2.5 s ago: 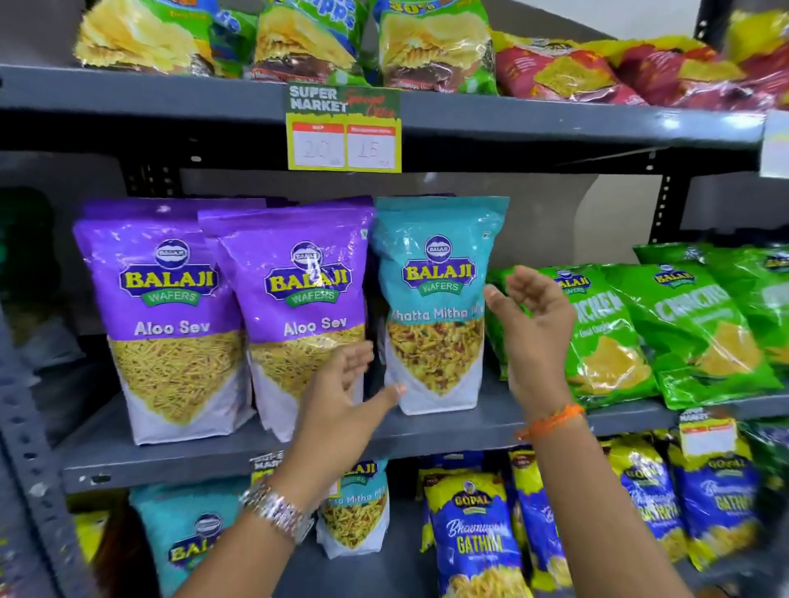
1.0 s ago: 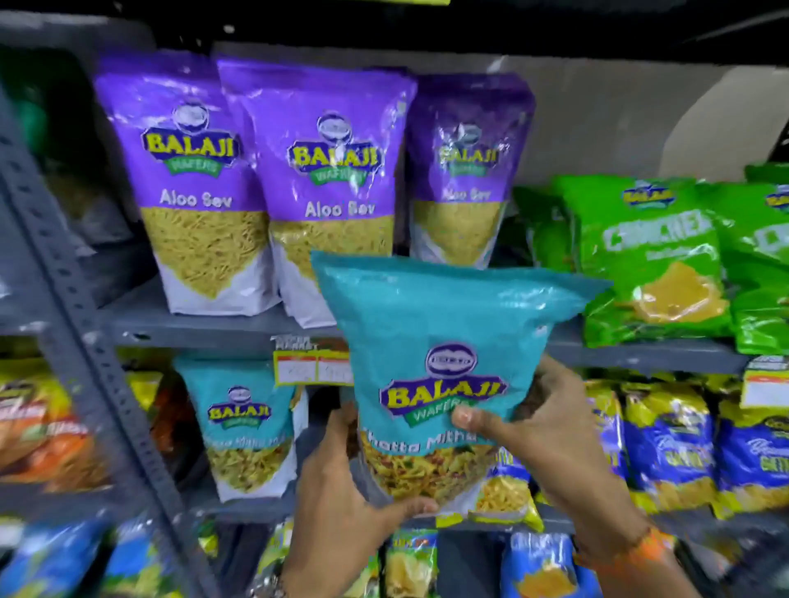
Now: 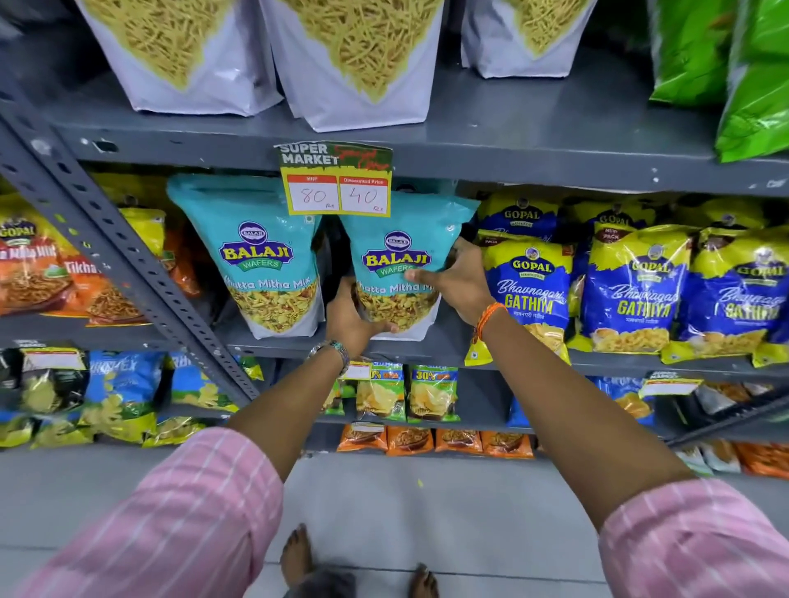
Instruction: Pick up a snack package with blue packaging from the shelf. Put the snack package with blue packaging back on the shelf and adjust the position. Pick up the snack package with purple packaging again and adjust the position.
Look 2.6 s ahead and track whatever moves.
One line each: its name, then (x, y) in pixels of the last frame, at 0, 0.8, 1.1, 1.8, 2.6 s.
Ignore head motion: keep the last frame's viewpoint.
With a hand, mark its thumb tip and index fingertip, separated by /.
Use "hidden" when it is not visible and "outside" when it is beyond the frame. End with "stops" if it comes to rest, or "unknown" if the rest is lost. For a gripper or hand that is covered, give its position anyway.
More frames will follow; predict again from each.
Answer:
purple Balaji Aloo Sev pouch: (357, 43) (357, 43) (357, 43) outside outside
left hand: (403, 326)/(360, 280) (388, 333)/(346, 291) (334, 269)/(293, 232) (363, 67)/outside (511, 41)/outside
right hand: (406, 277)/(423, 246) (424, 291)/(458, 238) (466, 250)/(496, 222) outside outside

